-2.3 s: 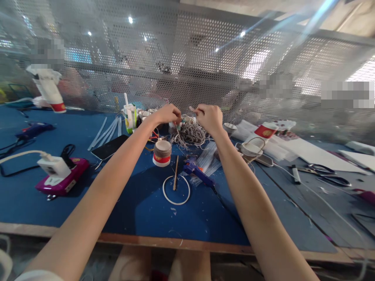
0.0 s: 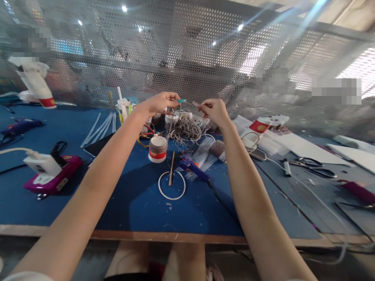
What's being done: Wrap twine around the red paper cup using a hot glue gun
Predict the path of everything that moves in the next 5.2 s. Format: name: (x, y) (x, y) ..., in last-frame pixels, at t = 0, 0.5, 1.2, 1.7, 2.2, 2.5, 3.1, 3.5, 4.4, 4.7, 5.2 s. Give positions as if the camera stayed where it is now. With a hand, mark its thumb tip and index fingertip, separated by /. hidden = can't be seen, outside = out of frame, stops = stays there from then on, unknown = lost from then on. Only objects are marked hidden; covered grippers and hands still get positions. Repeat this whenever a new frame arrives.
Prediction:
blue hot glue gun with orange trigger: (193, 168) (193, 168) (193, 168) (193, 168) (193, 168) (193, 168) (193, 168) (193, 168) (233, 138) (219, 144) (208, 138)
white ring: (172, 185) (172, 185) (172, 185) (172, 185) (172, 185) (171, 182) (185, 111) hidden hidden hidden hidden
strand of grey twine: (190, 105) (173, 91) (185, 108) (182, 107) (175, 112) (175, 113) (174, 112) (184, 115) hidden hidden hidden
left hand: (180, 104)/(181, 106) (120, 62)/(129, 51) (179, 98)/(182, 101) (177, 101)/(179, 99) (173, 103)/(176, 103) (173, 104)/(175, 108) (173, 104)/(174, 108) (182, 107)/(185, 110) (186, 152)/(186, 146) (180, 163)/(184, 154) (169, 154)/(158, 128)
right hand: (191, 102)/(198, 112) (201, 109)/(208, 116) (191, 121)/(193, 113) (190, 118)/(196, 122) (186, 132)/(195, 133) (157, 192)/(166, 188) (193, 97)/(201, 99) (193, 149)/(198, 147) (218, 138)/(220, 144) (209, 127)/(213, 140) (203, 129)/(203, 142)

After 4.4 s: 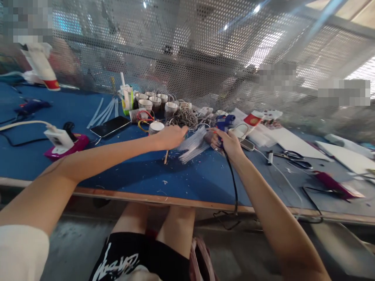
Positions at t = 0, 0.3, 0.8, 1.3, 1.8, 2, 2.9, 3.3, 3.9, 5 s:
red paper cup partly wrapped in twine: (156, 130) (156, 130) (160, 131) (162, 137) stops
blue hot glue gun with orange trigger: (223, 125) (211, 129) (202, 125) (207, 126) (214, 127) (214, 127) (197, 134) (200, 134) (204, 131) (210, 132)
strand of grey twine: hidden hidden hidden (180, 128) (178, 133) (178, 133) (186, 133) (184, 129) (173, 148) (173, 146)
left hand: (182, 137)/(183, 132) (176, 146)/(180, 139) (167, 138)/(159, 113) (180, 120)/(180, 121) (175, 128)/(172, 129) (172, 127)/(171, 129) (184, 126)/(179, 130) (184, 124)/(176, 125) (161, 146)/(158, 147) (162, 163)/(168, 160)
right hand: (211, 126)/(213, 131) (204, 115)/(206, 127) (199, 117)/(198, 128) (203, 123)/(204, 131) (212, 121)/(216, 127) (212, 122)/(215, 127) (200, 123)/(193, 129) (191, 126)/(188, 132) (192, 125)/(194, 130) (202, 125)/(200, 127)

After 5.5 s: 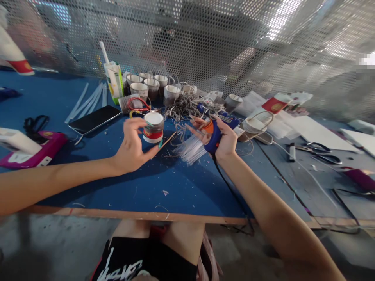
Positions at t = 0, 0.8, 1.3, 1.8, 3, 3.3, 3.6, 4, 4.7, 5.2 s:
red paper cup partly wrapped in twine: (153, 128) (148, 121) (154, 125) (155, 126) (148, 120) (154, 120) (151, 126) (148, 123) stops
blue hot glue gun with orange trigger: (219, 126) (212, 131) (206, 137) (204, 139) (206, 136) (212, 129) (209, 127) (220, 132) (230, 165) (233, 167)
left hand: (156, 143)/(149, 125) (157, 131)/(153, 119) (158, 138)/(161, 130) (160, 139)/(164, 132) (158, 134)/(154, 122) (159, 134)/(151, 118) (155, 142)/(144, 116) (162, 159)/(157, 149) (168, 139)/(167, 143) (166, 139)/(162, 145)
right hand: (215, 115)/(206, 124) (191, 130)/(193, 135) (184, 138)/(187, 150) (182, 144)/(185, 145) (187, 140)/(193, 147) (193, 129)/(199, 134) (198, 127)/(209, 133) (206, 133)/(214, 138) (220, 169)/(236, 164) (175, 144)/(177, 141)

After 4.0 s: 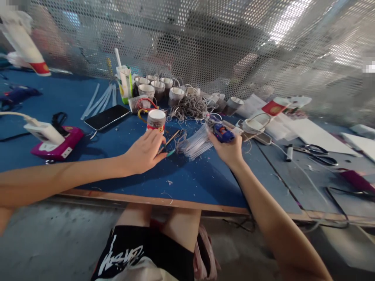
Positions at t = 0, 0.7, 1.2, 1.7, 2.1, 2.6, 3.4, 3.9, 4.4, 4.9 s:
blue hot glue gun with orange trigger: (220, 131) (230, 162) stops
strand of grey twine: (179, 143) (180, 141) (178, 138) (179, 138) (181, 136) (177, 141) (188, 131) (182, 139) stops
left hand: (168, 154)/(164, 145) (173, 136)/(172, 140) (172, 136)/(168, 142) (172, 141)/(171, 144) (176, 145)/(174, 137) (182, 137)/(184, 141) (177, 143)/(172, 147) (185, 138)/(177, 119) (186, 131)/(184, 120) (187, 133)/(178, 118)
right hand: (208, 132)/(215, 137) (220, 166)/(235, 162) (181, 139)/(182, 138) (189, 111)/(184, 127) (187, 115)/(187, 123) (179, 130)/(177, 135) (203, 109)/(201, 120) (188, 119)/(190, 129) (192, 120)/(193, 128) (186, 126)/(188, 133)

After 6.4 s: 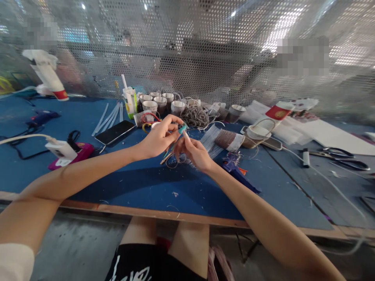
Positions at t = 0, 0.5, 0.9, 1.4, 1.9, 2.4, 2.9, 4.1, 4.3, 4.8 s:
red paper cup partly wrapped in twine: (156, 128) (160, 135) (166, 138) stops
strand of grey twine: (179, 148) (179, 152) (178, 154) (176, 155) stops
left hand: (181, 131)/(181, 126) (171, 147)/(152, 121) (170, 148)/(158, 122) (175, 163)/(172, 146) (169, 149)/(168, 152) (164, 145)/(162, 134) (167, 154)/(167, 129) (165, 147)/(168, 131) stops
right hand: (186, 135)/(181, 149) (183, 130)/(185, 143) (183, 130)/(184, 127) (172, 147)/(169, 129) (174, 142)/(177, 133) (172, 144)/(179, 152) (173, 139)/(176, 147) (175, 137)/(177, 143) (176, 136)/(180, 142) (172, 148)/(179, 142)

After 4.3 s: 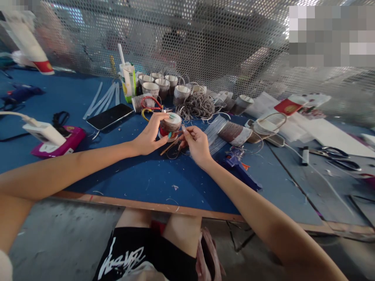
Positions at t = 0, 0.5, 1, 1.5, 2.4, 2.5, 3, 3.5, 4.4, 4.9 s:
left hand: (168, 136)/(170, 119) (168, 136)/(171, 119) (169, 136)/(171, 119) (169, 138)/(171, 119) (169, 136)/(170, 118) (169, 136)/(170, 118) (168, 140)/(171, 119) (169, 139)/(170, 120) (166, 134)/(163, 112) (145, 104)/(147, 86)
right hand: (180, 126)/(183, 133) (175, 138)/(183, 132) (176, 137)/(183, 132) (176, 138)/(182, 133) (175, 138)/(183, 132) (174, 139)/(183, 132) (174, 139)/(183, 132) (184, 135)/(188, 129) (206, 127)/(212, 119) (196, 126)/(204, 116)

